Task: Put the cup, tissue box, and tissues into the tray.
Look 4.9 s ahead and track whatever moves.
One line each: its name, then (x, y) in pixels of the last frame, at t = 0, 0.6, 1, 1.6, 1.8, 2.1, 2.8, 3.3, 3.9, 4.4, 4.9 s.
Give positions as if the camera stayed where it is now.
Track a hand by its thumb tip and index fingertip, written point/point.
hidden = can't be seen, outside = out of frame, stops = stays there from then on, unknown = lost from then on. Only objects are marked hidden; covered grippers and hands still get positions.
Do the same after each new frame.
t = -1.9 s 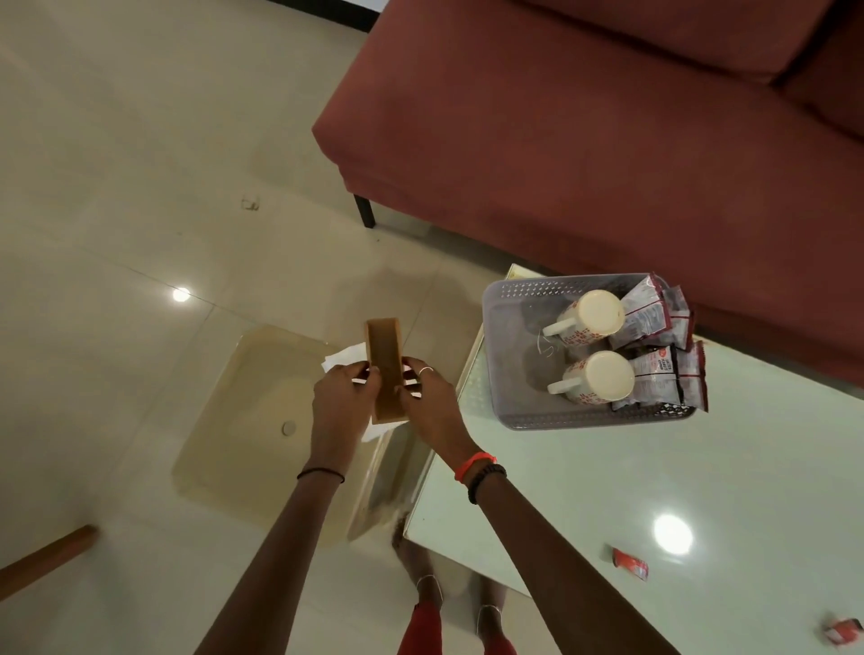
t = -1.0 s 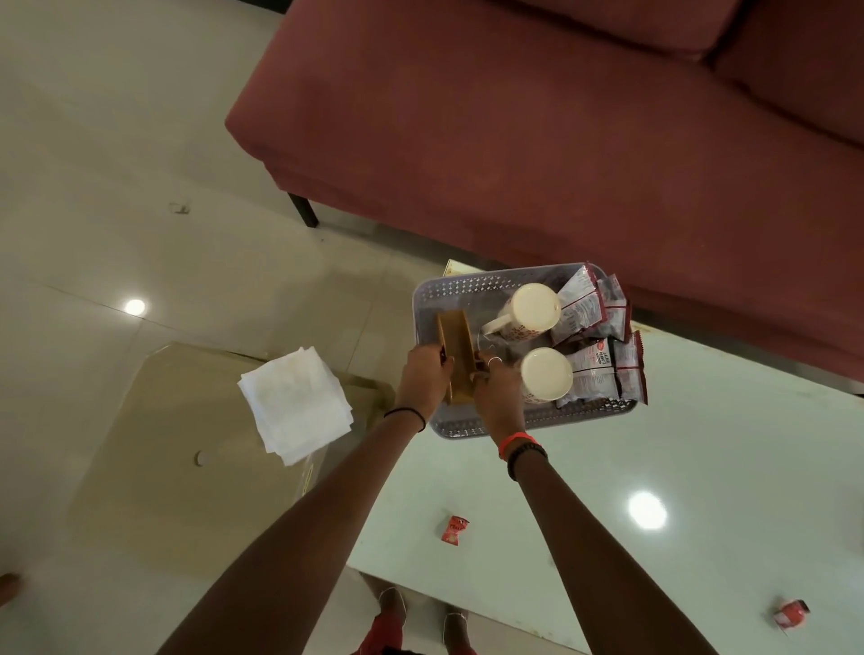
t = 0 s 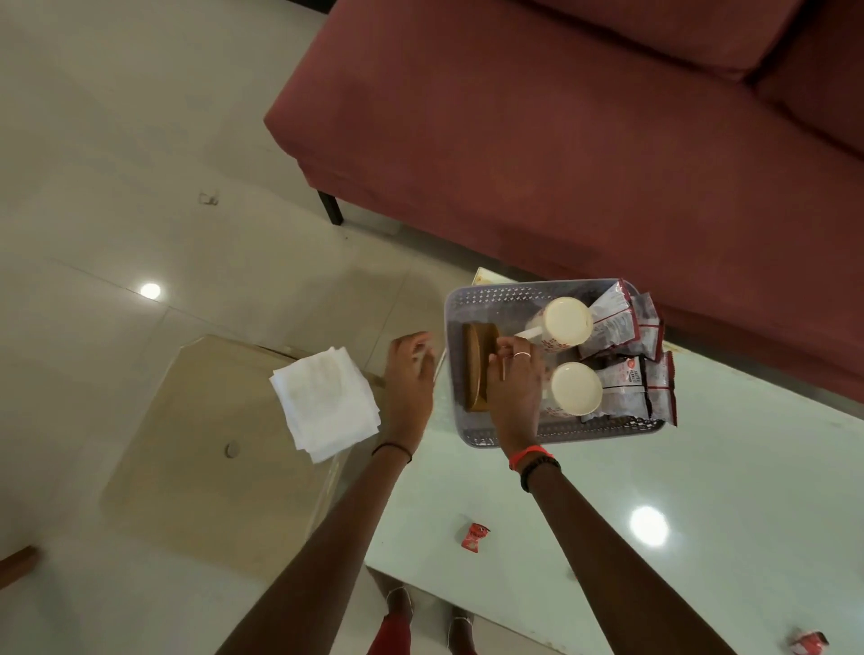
stack of white tissues: (325, 402) (320, 401) (314, 403) (361, 423) (389, 444) (440, 447) (486, 406) (491, 360) (484, 366) (494, 364) (494, 364)
left hand: (421, 354)/(419, 340) (302, 418)/(291, 420) (296, 419)/(294, 424) (345, 418)/(314, 387) (373, 435)/(356, 373) (403, 436)/(401, 414) (475, 372)/(460, 360) (501, 332)/(475, 311) (488, 322)/(481, 305) (469, 309)/(459, 295) (462, 358)/(462, 354)
right hand: (494, 355)/(495, 349) (344, 394)/(375, 388) (337, 403)/(347, 398) (379, 427)/(390, 396) (413, 443)/(442, 381) (454, 448)/(464, 426) (514, 420)/(514, 413) (498, 398)/(492, 386) (485, 402)/(485, 395) (516, 416)/(516, 414) (708, 366)/(701, 361)

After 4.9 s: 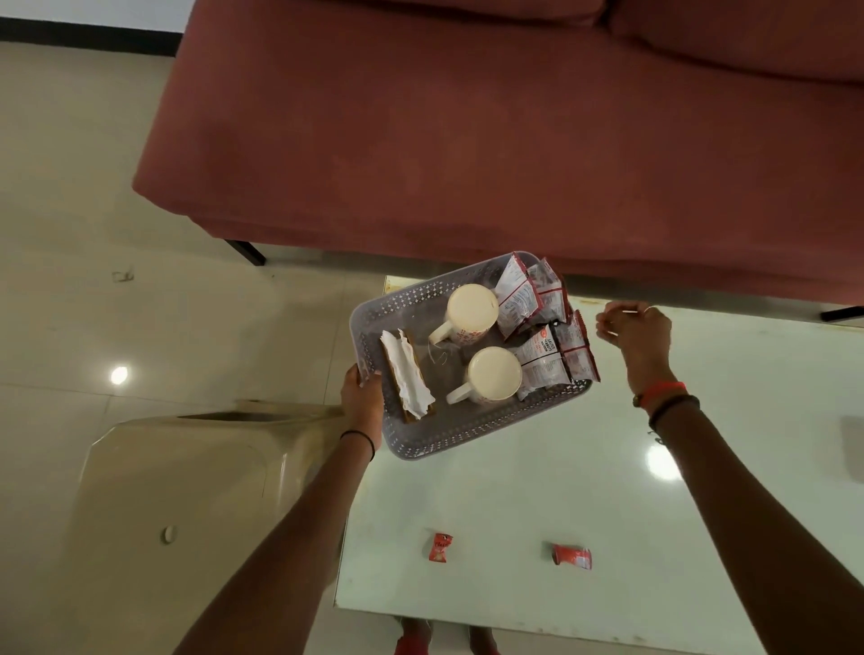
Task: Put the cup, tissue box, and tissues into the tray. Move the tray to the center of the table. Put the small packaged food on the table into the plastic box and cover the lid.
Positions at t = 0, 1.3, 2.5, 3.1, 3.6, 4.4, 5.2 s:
brown tissue holder: (401, 375) (429, 448) (682, 621) (712, 496) (667, 432) (656, 421) (656, 421)
stack of white tissues: (406, 373) (418, 454) (683, 637) (709, 498) (658, 429) (654, 420) (654, 420)
gray perforated tray: (468, 354) (500, 444) (776, 643) (785, 511) (725, 439) (723, 432) (723, 432)
left hand: (376, 375)/(379, 370) (389, 470)/(380, 433) (653, 626)/(636, 579) (690, 486)/(666, 457) (640, 422)/(623, 397) (624, 419)/(592, 394) outside
right hand: (608, 317)/(603, 313) (632, 422)/(632, 426) outside outside (863, 451)/(837, 446) outside/(853, 442) outside

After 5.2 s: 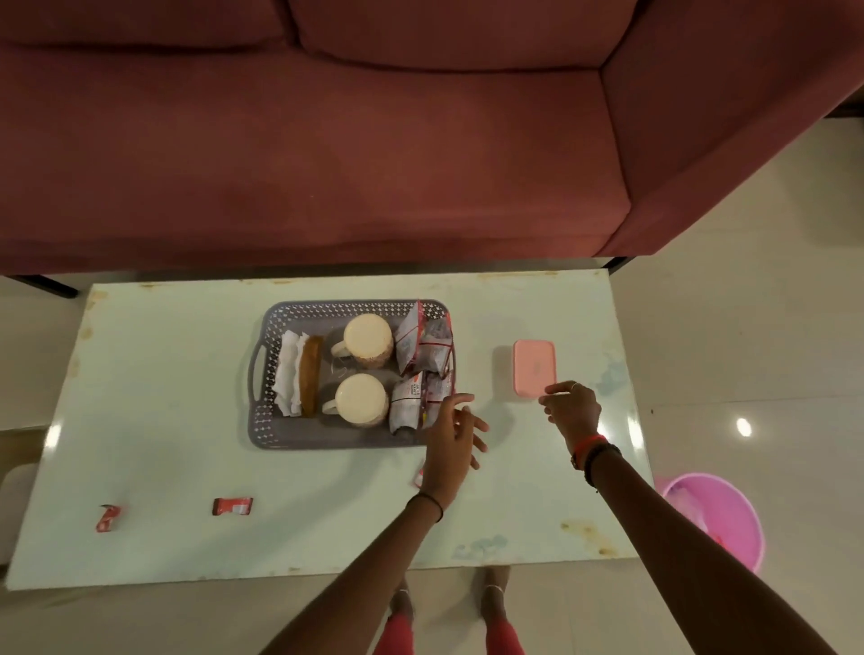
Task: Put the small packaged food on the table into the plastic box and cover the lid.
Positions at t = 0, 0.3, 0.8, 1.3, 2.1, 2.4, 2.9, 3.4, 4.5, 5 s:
pink plastic lid: (535, 367) (535, 367) (532, 370) (531, 371) (538, 371) (546, 384) (521, 463) (514, 470) stops
small red candy packet: (419, 477) (419, 477) (419, 477) (419, 477) (419, 477) (419, 477) (419, 477) (428, 469) (532, 372) (531, 386)
small red candy packet: (581, 413) (581, 413) (581, 413) (581, 413) (581, 413) (581, 413) (581, 413) (581, 413) (584, 415) (534, 368)
left hand: (468, 410)/(472, 399) (517, 377)/(512, 381) (511, 365)/(513, 375) (512, 366)/(514, 377) (514, 369)/(516, 379) (509, 385)/(505, 393) (481, 472)/(481, 466) (439, 482)/(424, 464) (542, 384)/(524, 364) (532, 415)/(515, 397)
right hand: (546, 404)/(545, 395) (551, 371)/(560, 349) (540, 373)/(549, 341) (543, 369)/(546, 330) (557, 362)/(560, 337) (568, 376)/(574, 371) (542, 518)/(533, 496) (587, 437)/(585, 422) (585, 425)/(589, 416) (547, 376)/(549, 363)

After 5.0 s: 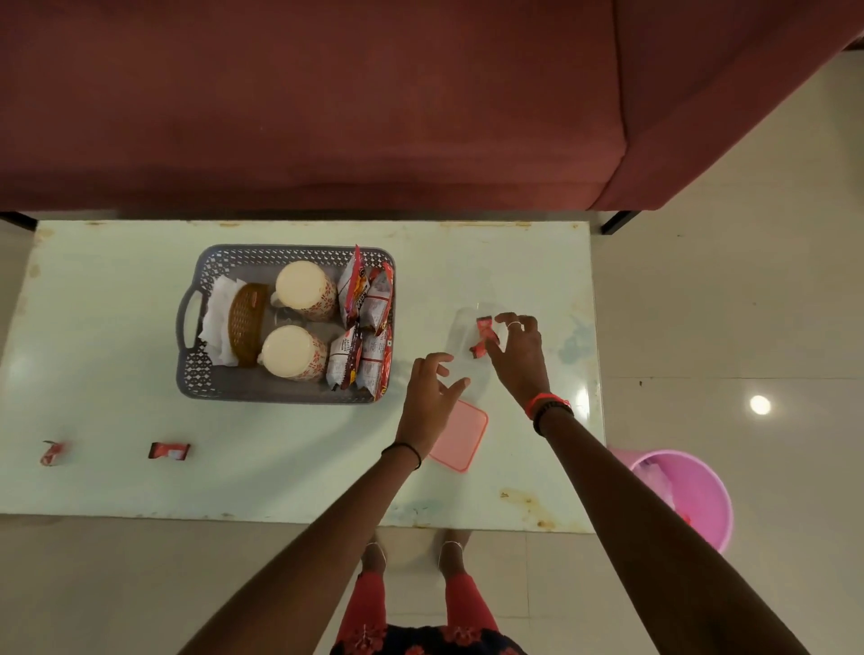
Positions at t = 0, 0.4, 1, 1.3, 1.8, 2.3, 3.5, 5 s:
pink plastic lid: (459, 435) (459, 435) (459, 435) (459, 435) (459, 435) (459, 435) (459, 435) (484, 427)
small red candy packet: (51, 452) (51, 452) (51, 452) (51, 452) (54, 448) (61, 450) (441, 357) hidden
small red candy packet: (169, 450) (169, 450) (169, 450) (159, 449) (182, 450) (210, 432) (495, 335) hidden
left hand: (466, 379)/(451, 359) (374, 418)/(371, 404) (95, 488)/(100, 477) (11, 487)/(22, 477) (58, 454)/(43, 442) (68, 453)/(70, 443) (441, 348)/(437, 336) (465, 349)/(463, 326)
right hand: (491, 338)/(499, 324) (450, 410)/(451, 398) (204, 451)/(210, 445) (160, 458)/(153, 444) (171, 452)/(171, 440) (204, 445)/(202, 436) (508, 328)/(501, 321) (494, 420)/(498, 399)

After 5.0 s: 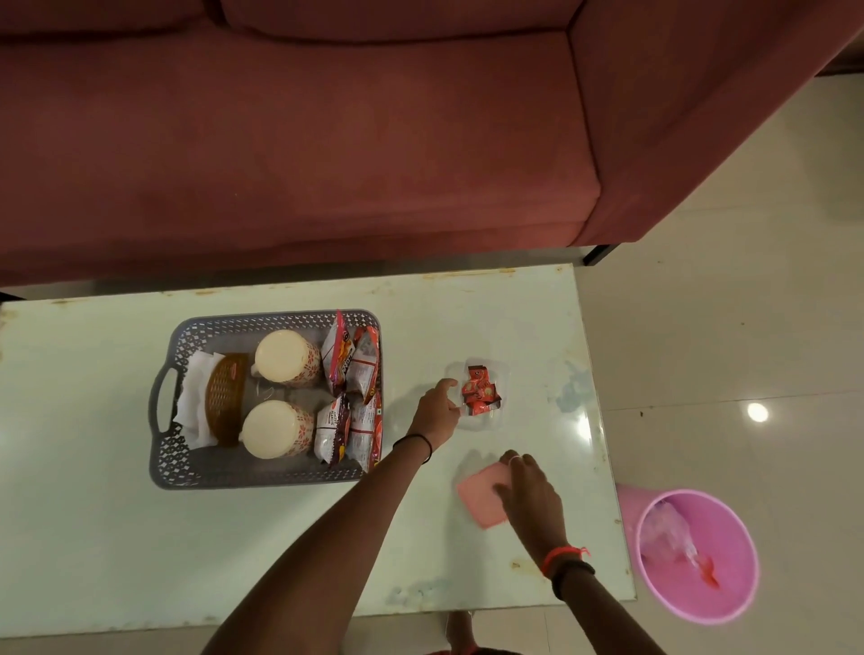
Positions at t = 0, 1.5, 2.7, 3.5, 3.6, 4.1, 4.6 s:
pink plastic lid: (487, 493) (481, 399) (486, 397) (482, 399) (482, 399) (472, 401) (411, 407)
clear plastic box: (478, 390) (479, 405) (483, 405) (479, 405) (479, 406) (469, 408) (412, 414)
left hand: (460, 408)/(456, 383) (472, 423)/(468, 368) (468, 403)/(465, 356) (460, 398)/(438, 395) (456, 411)/(447, 432) (472, 435)/(476, 441) (415, 443)/(419, 443)
right hand: (497, 485)/(500, 460) (510, 394)/(507, 369) (506, 418)/(506, 409) (503, 405)/(510, 404) (508, 395)/(512, 394) (505, 394)/(499, 383) (449, 406)/(440, 394)

